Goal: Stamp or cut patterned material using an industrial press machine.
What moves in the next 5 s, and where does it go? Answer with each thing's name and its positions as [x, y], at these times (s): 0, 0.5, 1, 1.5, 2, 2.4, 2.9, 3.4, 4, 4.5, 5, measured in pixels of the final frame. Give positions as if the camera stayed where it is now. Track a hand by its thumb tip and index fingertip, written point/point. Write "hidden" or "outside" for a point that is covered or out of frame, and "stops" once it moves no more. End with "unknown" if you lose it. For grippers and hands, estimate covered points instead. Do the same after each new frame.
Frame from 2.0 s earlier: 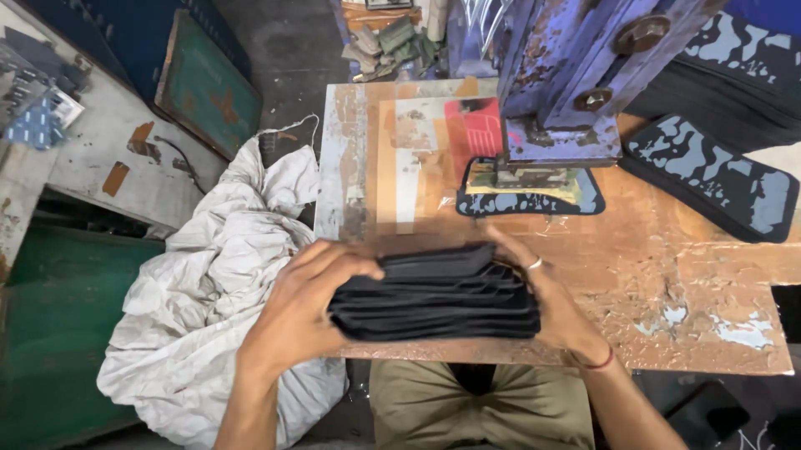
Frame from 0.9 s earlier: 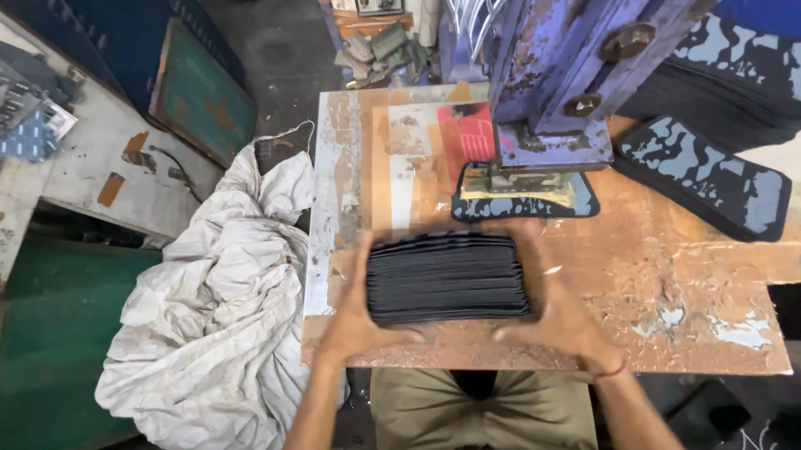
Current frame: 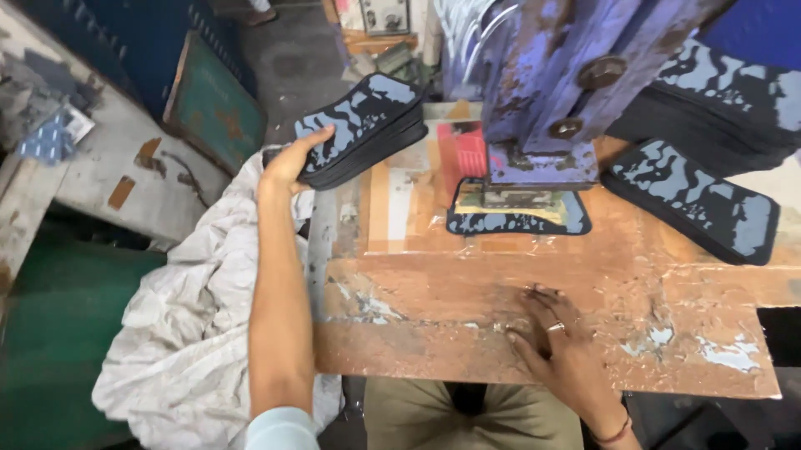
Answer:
thick stack of camouflage fabric pieces: [363, 135] [380, 147] [390, 155] [387, 163] stops
camouflage fabric piece: [518, 216] [518, 216] [518, 216] [518, 216] [518, 216] [527, 218] [398, 121] [370, 104] [365, 131] [369, 137] [369, 137]
camouflage fabric piece: [692, 198] [692, 198] [670, 219] [671, 281] [671, 290] [536, 296] [521, 215] [520, 220] [520, 220] [520, 220] [532, 218]
camouflage fabric piece: hidden hidden hidden hidden [662, 280] [662, 280] [662, 280] [662, 280] [667, 281] [542, 292] [540, 285]
left hand: [328, 129]/[336, 136] [335, 147]/[293, 136] [364, 195]/[338, 123] [405, 142]/[374, 99] [460, 228]/[441, 206] [465, 231]/[467, 209] [341, 138]/[343, 121] [319, 139]/[313, 123] [317, 162]/[292, 125] [430, 186]/[422, 153] [472, 226]/[464, 200]
right hand: [515, 338]/[527, 294] [571, 324]/[580, 292] [676, 262]/[683, 235] [671, 321]/[687, 308] [685, 325]/[690, 311] [495, 350]/[509, 314] [462, 276]/[478, 225] [488, 340]/[499, 288] [636, 302]/[648, 282] [513, 330]/[519, 314] [482, 343]/[497, 297]

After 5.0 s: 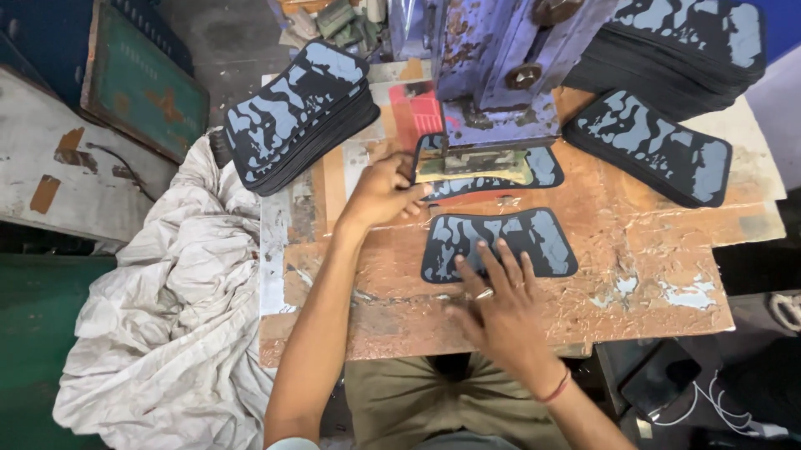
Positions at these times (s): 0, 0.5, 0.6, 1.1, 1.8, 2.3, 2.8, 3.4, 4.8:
camouflage fabric piece: [489, 175] [355, 89] [339, 66] [329, 65] [305, 95] [303, 108] [303, 108] hidden hidden
camouflage fabric piece: [498, 246] [488, 172] [485, 173] [485, 181] [485, 181] [485, 181] [489, 185] [341, 59] [302, 114]
camouflage fabric piece: [651, 144] [651, 144] [651, 144] [651, 144] [635, 164] [505, 244] [503, 249] [491, 176] [483, 185]
camouflage fabric piece: hidden hidden hidden hidden hidden [656, 143] [656, 143] [656, 143] [499, 248]
left hand: [430, 190]/[420, 163] [304, 110]/[303, 94] [279, 106]/[275, 88] [266, 114]/[256, 95] [262, 136]/[215, 96] [415, 184]/[392, 163] [426, 200]/[428, 180] [285, 105]/[284, 89] [397, 170]/[379, 152]
right hand: [450, 309]/[460, 261] [429, 243]/[438, 186] [423, 242]/[434, 186] [460, 307]/[466, 257] [637, 205]/[634, 181] [488, 273]/[499, 249] [447, 327]/[460, 269] [434, 243]/[444, 192] [478, 279]/[486, 256]

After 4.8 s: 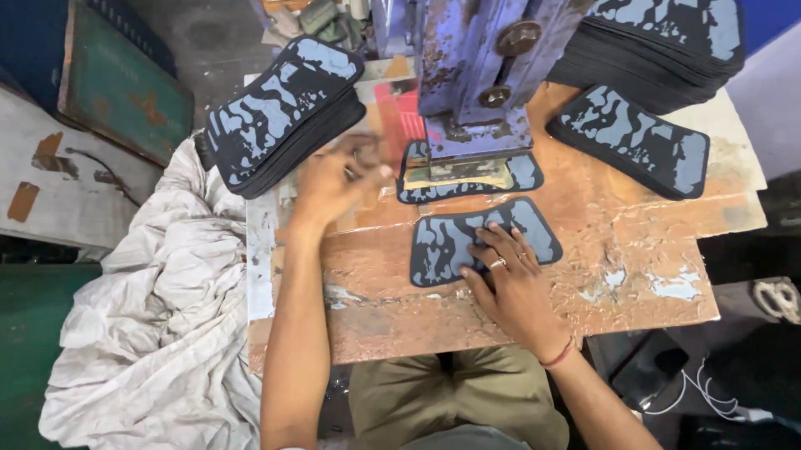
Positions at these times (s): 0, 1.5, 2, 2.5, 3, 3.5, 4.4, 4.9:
camouflage fabric piece: [469, 179] [320, 59] [304, 59] [282, 92] [285, 103] [285, 103] hidden hidden
camouflage fabric piece: [486, 243] [466, 173] [466, 173] [466, 173] [466, 173] [452, 176] [294, 64] [287, 68]
camouflage fabric piece: [632, 139] [632, 139] [632, 139] [555, 201] [491, 236] [486, 238] [469, 177] [469, 177]
left hand: [383, 165]/[363, 147] [249, 109]/[250, 91] [241, 112]/[238, 96] [241, 128]/[195, 94] [409, 188]/[388, 151] [386, 177]/[393, 161] [225, 115]/[232, 101] [222, 122]/[223, 108]
right hand: [467, 274]/[474, 251] [438, 285]/[445, 231] [476, 291]/[477, 248] [560, 243]/[563, 215] [472, 270]/[479, 243] [433, 325]/[442, 263] [449, 305]/[454, 256] [518, 244]/[532, 205]

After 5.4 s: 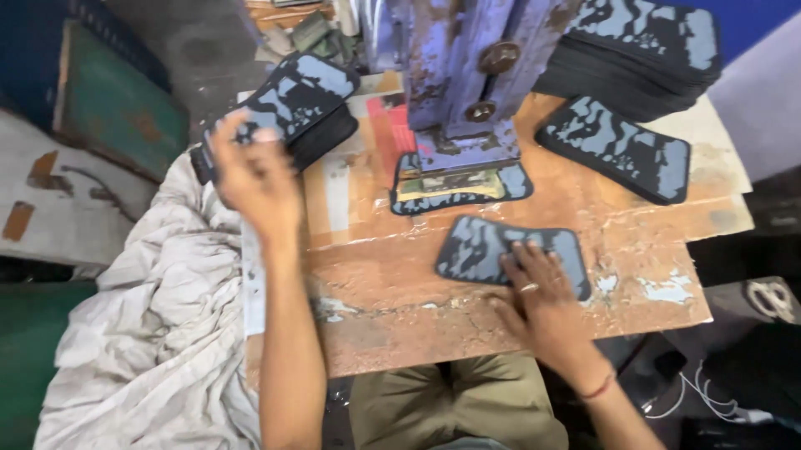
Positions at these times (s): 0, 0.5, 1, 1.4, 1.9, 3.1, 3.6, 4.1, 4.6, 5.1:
camouflage fabric piece: [461, 190] [461, 190] [378, 147] [322, 97] [302, 85] [264, 114] [264, 114] [264, 114] hidden hidden
camouflage fabric piece: [513, 256] [482, 257] [480, 239] [465, 182] [465, 185] [465, 185] [469, 180] [317, 100] [281, 104] [282, 111]
camouflage fabric piece: [617, 146] [617, 146] [617, 146] [617, 146] [617, 146] [493, 248] [486, 251] [468, 180] [468, 190] [468, 190]
left hand: [268, 134]/[247, 118] [403, 207]/[379, 163] [353, 173]/[357, 156] [268, 126]/[269, 111] [239, 131]/[238, 115] [397, 189]/[378, 179] [411, 201]/[405, 183] [252, 122]/[251, 109] [220, 147]/[204, 124] [217, 156]/[168, 129]
right hand: [506, 289]/[513, 253] [462, 289]/[470, 262] [432, 325]/[439, 261] [408, 253]/[419, 198] [451, 313]/[452, 264] [473, 280]/[483, 254] [440, 327]/[447, 273] [410, 254]/[419, 198] [452, 322]/[456, 272] [593, 190]/[629, 153]

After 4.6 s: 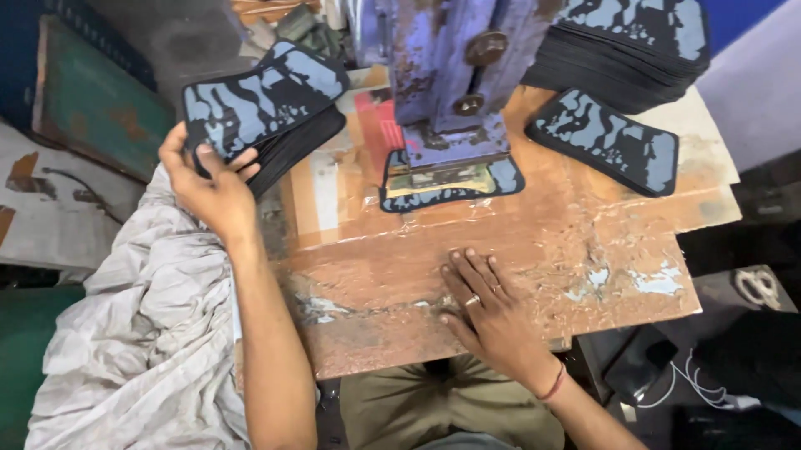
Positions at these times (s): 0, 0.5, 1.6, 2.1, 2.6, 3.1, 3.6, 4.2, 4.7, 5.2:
camouflage fabric piece: [452, 185] [452, 185] [461, 176] [354, 106] [287, 70] [269, 74] [264, 114] [264, 114] [264, 114] hidden
camouflage fabric piece: [607, 140] [615, 140] [475, 247] [458, 170] [456, 183] [456, 183] [456, 183] [461, 177] [362, 118] [292, 71]
camouflage fabric piece: hidden hidden [608, 140] [608, 140] [608, 140] [608, 140] [531, 239] [477, 252] [463, 196] [451, 174]
left hand: [203, 147]/[185, 124] [200, 156]/[148, 130] [404, 195]/[392, 183] [304, 131]/[304, 123] [230, 131]/[236, 116] [220, 138]/[214, 121] [286, 137]/[257, 110] [401, 203]/[383, 183] [321, 143]/[322, 128] [230, 127]/[222, 110]
right hand: [442, 318]/[445, 267] [579, 182]/[614, 144] [453, 290]/[458, 252] [410, 246]/[416, 189] [429, 294]/[429, 242] [484, 280]/[489, 240] [517, 266]/[522, 230] [456, 286]/[465, 255] [425, 279]/[428, 222] [417, 255]/[420, 204]

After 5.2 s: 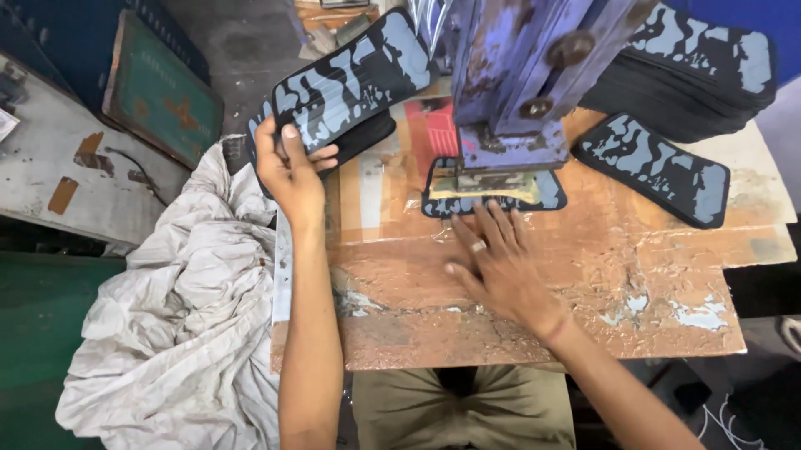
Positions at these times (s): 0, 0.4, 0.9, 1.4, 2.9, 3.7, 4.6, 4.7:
small stack of camouflage fabric pieces: [651, 175] [651, 175] [651, 175] [651, 175] [651, 175] [641, 223] [652, 224] [652, 224]
camouflage fabric piece: [352, 82] [349, 82] [337, 90] [323, 117] hidden hidden hidden hidden
camouflage fabric piece: [493, 193] [493, 199] [493, 199] [493, 199] [337, 99] [324, 115] stops
camouflage fabric piece: [655, 167] [655, 167] [647, 173] [512, 263] [492, 201] [492, 201] [498, 198] [497, 197]
camouflage fabric piece: hidden hidden hidden [650, 177] [650, 177] [642, 214] [510, 265] [508, 273]
left hand: [288, 128]/[283, 113] [285, 131]/[283, 118] [279, 133]/[270, 115] [400, 176]/[384, 142] [291, 138]/[252, 110] [297, 136]/[269, 115] [438, 207]/[426, 187] [440, 215]/[432, 193]
right hand: [449, 268]/[457, 219] [481, 326]/[485, 279] [632, 203]/[649, 178] [489, 297]/[502, 268] [473, 325]/[480, 274] [650, 234]/[667, 227] [462, 332]/[472, 282] [452, 356]/[464, 295]

